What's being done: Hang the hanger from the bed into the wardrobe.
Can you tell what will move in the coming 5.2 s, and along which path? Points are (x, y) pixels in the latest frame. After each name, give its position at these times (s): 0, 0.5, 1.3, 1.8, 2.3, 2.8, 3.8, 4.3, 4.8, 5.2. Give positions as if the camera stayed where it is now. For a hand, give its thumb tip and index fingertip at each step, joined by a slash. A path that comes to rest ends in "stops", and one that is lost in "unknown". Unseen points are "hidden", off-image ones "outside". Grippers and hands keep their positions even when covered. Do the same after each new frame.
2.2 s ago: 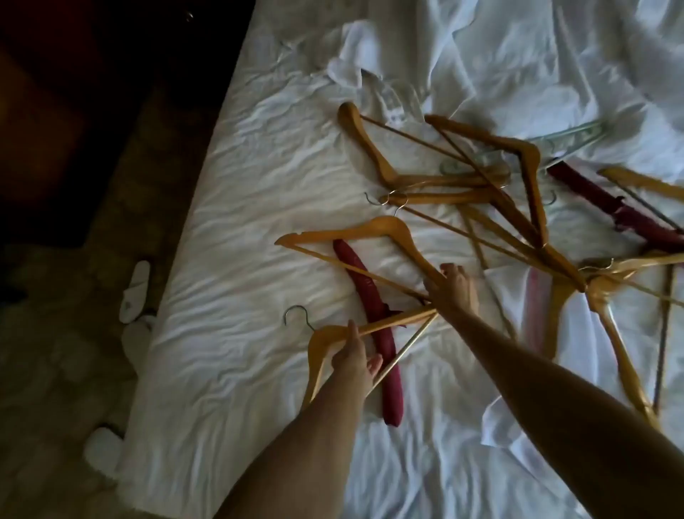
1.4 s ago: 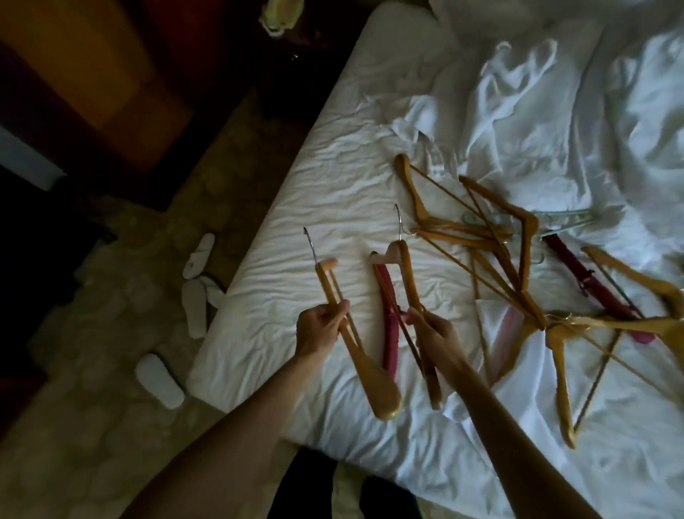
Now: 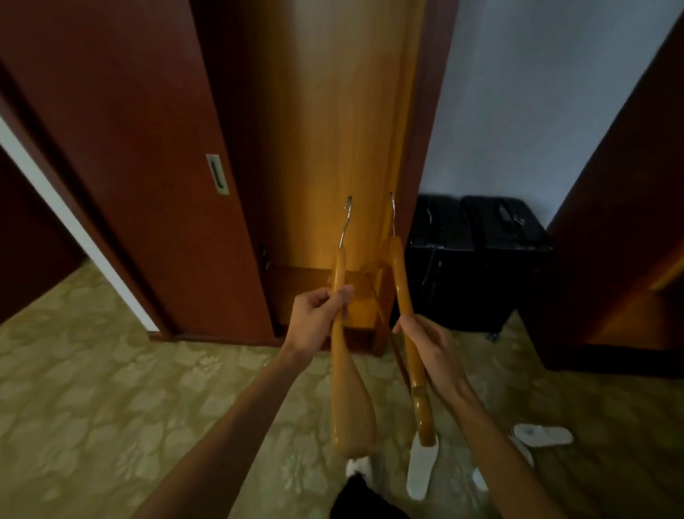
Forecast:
wide-shouldered wooden hanger: (344, 348) (340, 160) outside outside (388, 6) hidden hidden hidden hidden hidden
slim notched wooden hanger: (406, 321) (377, 137) outside outside (407, 2) hidden hidden hidden hidden hidden
left hand: (349, 288)/(346, 316) (344, 117)/(344, 142) outside outside (367, 25)/(368, 37) (363, 230)/(354, 227) (296, 488)/(289, 479) outside unknown
right hand: (403, 316)/(395, 336) (374, 127)/(368, 143) outside outside (403, 50)/(399, 56) (359, 237)/(359, 242) (198, 514)/(199, 505) outside unknown

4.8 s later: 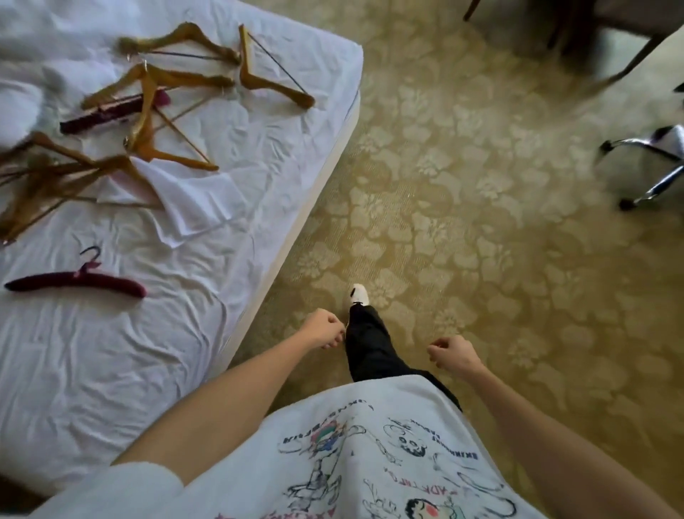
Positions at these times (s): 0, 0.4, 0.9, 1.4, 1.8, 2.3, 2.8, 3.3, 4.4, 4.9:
wide wooden hanger with worn tip: (155, 94) (155, 94) (155, 94) (155, 94) (155, 94) (164, 103) (148, 75) (132, 41) (304, 117) (393, 421)
wide glossy wooden hanger: (262, 77) (262, 77) (262, 77) (262, 77) (262, 77) (263, 93) (254, 49) (244, 3) (236, 71) (282, 325)
left hand: (339, 327)/(342, 335) (317, 195)/(322, 200) (281, 136)/(288, 139) (272, 57)/(279, 59) (233, 63)/(240, 68) (194, 76)/(198, 92) (163, 45)/(171, 54) (144, 6)/(152, 13) (288, 30)/(301, 34) (397, 342)/(385, 335)
right hand: (431, 348)/(430, 357) (378, 185)/(379, 192) (329, 78)/(331, 86) (313, 28)/(316, 34) (271, 49)/(274, 54) (281, 97)/(286, 97) (276, 36)/(271, 37) outside (249, 16)/(265, 24) (317, 299)/(335, 270)

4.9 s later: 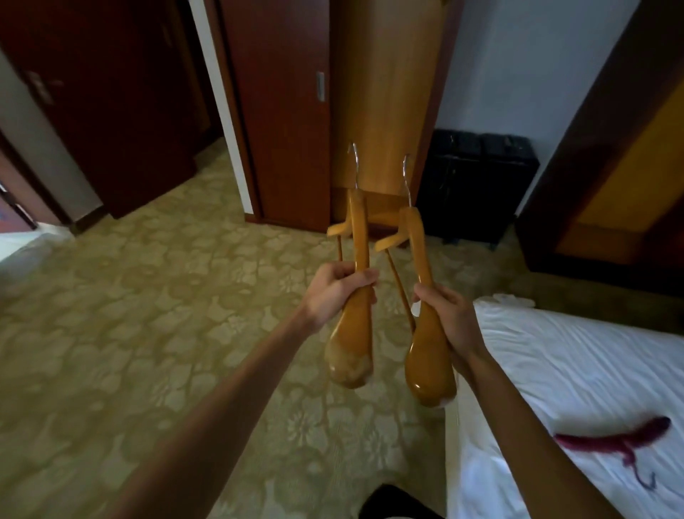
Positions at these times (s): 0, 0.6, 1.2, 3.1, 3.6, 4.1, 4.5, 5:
wide wooden hanger with worn tip: (356, 280) (363, 133) (346, 79) outside outside outside hidden hidden
wide glossy wooden hanger: (422, 294) (393, 128) (366, 70) outside outside outside hidden hidden
left hand: (377, 272)/(377, 285) (373, 120)/(375, 134) (353, 69)/(354, 77) outside outside outside/(407, 6) (408, 109)/(401, 112) (366, 168)/(364, 165)
right hand: (414, 282)/(410, 300) (390, 127)/(388, 136) (366, 66)/(365, 76) outside unknown

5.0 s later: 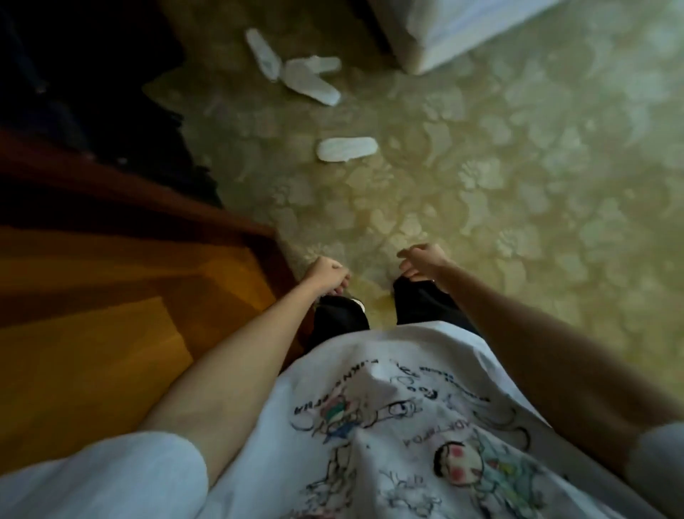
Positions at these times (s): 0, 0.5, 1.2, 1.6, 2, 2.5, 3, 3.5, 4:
left hand: (344, 275)/(348, 283) (541, 217)/(542, 225) outside outside outside outside outside outside outside
right hand: (402, 254)/(398, 259) (609, 302)/(596, 303) outside outside outside outside outside outside outside

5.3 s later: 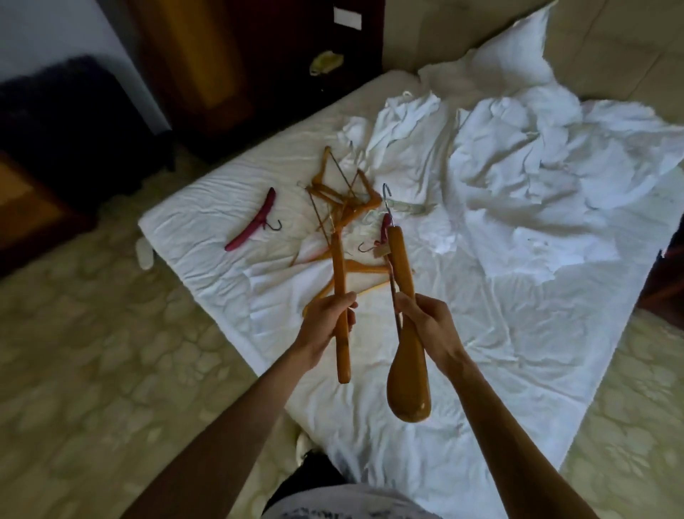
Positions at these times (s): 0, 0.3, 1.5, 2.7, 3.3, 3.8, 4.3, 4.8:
slim wooden hanger: (340, 294) (203, 312) outside outside outside outside outside outside
broad wooden suit hanger: (404, 316) (262, 305) outside outside outside outside outside outside
left hand: (355, 295)/(358, 310) (204, 305)/(216, 318) outside outside outside outside outside outside
right hand: (398, 292)/(395, 316) (238, 285)/(246, 312) outside outside outside outside outside outside

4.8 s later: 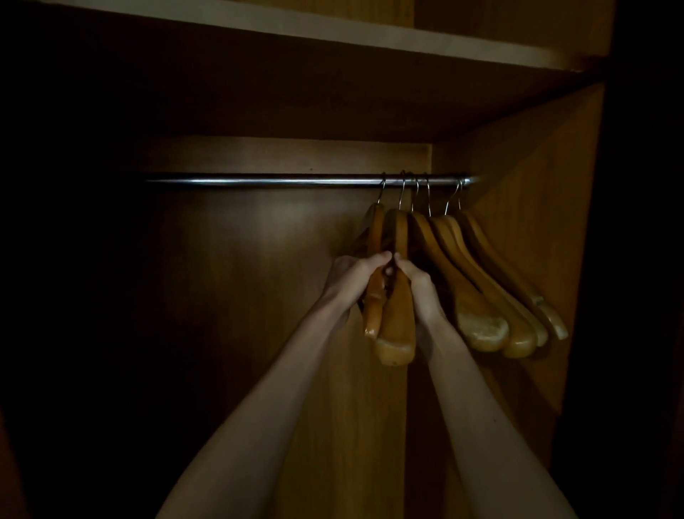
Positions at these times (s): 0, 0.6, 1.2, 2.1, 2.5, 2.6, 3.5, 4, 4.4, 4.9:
slim wooden hanger: (374, 268) (388, 273) hidden hidden hidden hidden hidden hidden hidden hidden
broad wooden suit hanger: (399, 284) (421, 285) hidden hidden hidden hidden hidden hidden hidden hidden
left hand: (387, 252)/(392, 272) (368, 342)/(377, 353) outside unknown
right hand: (394, 256)/(383, 266) (426, 356)/(417, 352) outside unknown

